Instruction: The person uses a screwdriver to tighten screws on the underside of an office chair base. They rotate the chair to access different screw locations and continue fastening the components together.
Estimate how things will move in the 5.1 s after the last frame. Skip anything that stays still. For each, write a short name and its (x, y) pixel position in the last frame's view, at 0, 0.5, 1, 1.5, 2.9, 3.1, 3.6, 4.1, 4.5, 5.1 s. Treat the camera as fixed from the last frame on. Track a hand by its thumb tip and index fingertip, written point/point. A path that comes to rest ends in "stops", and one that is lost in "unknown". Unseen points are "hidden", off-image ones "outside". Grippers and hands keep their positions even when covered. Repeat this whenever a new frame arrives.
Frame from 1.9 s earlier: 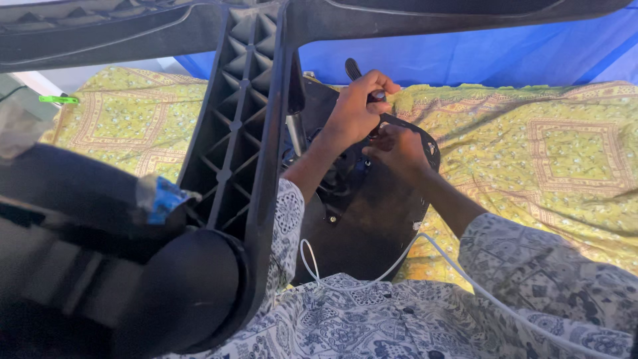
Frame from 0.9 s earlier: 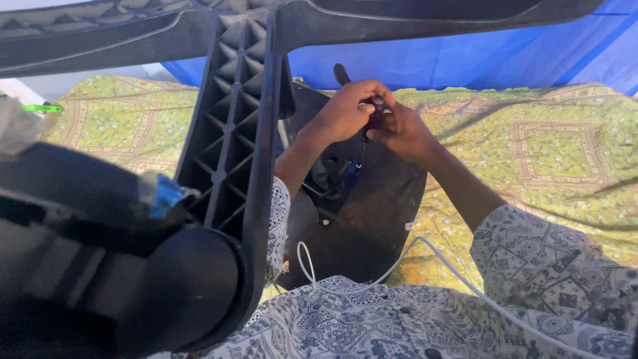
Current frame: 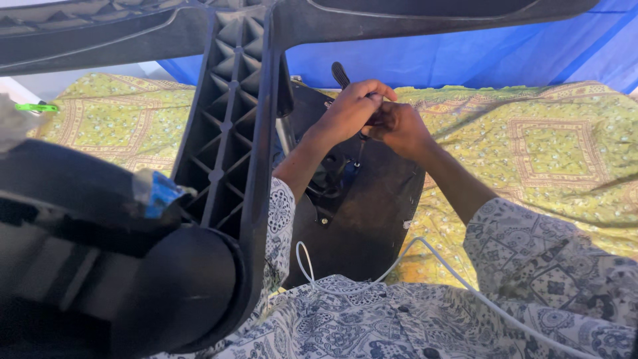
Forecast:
left hand: (384, 95)/(391, 95) (369, 106)/(384, 90) (383, 110)/(395, 95) (389, 109)/(393, 103) (386, 112)/(387, 101) (379, 98)/(386, 87) (389, 106)/(391, 94) (386, 106)/(391, 95) (382, 106)/(371, 88) (389, 103)/(382, 98)
right hand: (366, 133)/(364, 118) (363, 135)/(362, 114) (358, 134)/(374, 113) (363, 140)/(366, 127) (361, 145)/(367, 129) (359, 143)/(370, 129) (356, 146)/(367, 135) (360, 136)/(363, 116) (359, 134)/(373, 112) (363, 135)/(371, 120)

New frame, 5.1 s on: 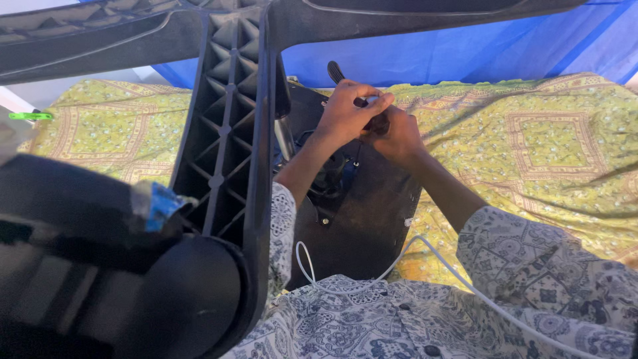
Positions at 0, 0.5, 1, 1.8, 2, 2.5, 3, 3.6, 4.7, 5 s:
left hand: (386, 103)/(380, 98) (379, 101)/(383, 98) (378, 110)/(381, 91) (371, 105)/(375, 91) (365, 110)/(378, 94) (382, 109)/(384, 98) (382, 109)/(398, 93) (377, 102)/(380, 88) (390, 108)/(386, 94) (391, 112)/(386, 98)

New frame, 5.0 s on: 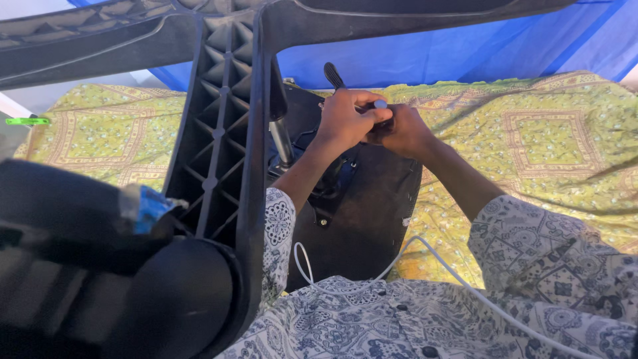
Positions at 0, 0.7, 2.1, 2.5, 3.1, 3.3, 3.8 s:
left hand: (387, 113)/(382, 99) (388, 104)/(381, 97) (378, 109)/(376, 93) (387, 101)/(382, 96) (373, 113)/(378, 97) (376, 112)/(379, 95) (379, 110)/(376, 94)
right hand: (367, 140)/(371, 127) (360, 133)/(373, 116) (365, 138)/(364, 123) (355, 132)/(366, 108) (356, 136)/(358, 117) (359, 136)/(364, 114) (355, 137)/(365, 115)

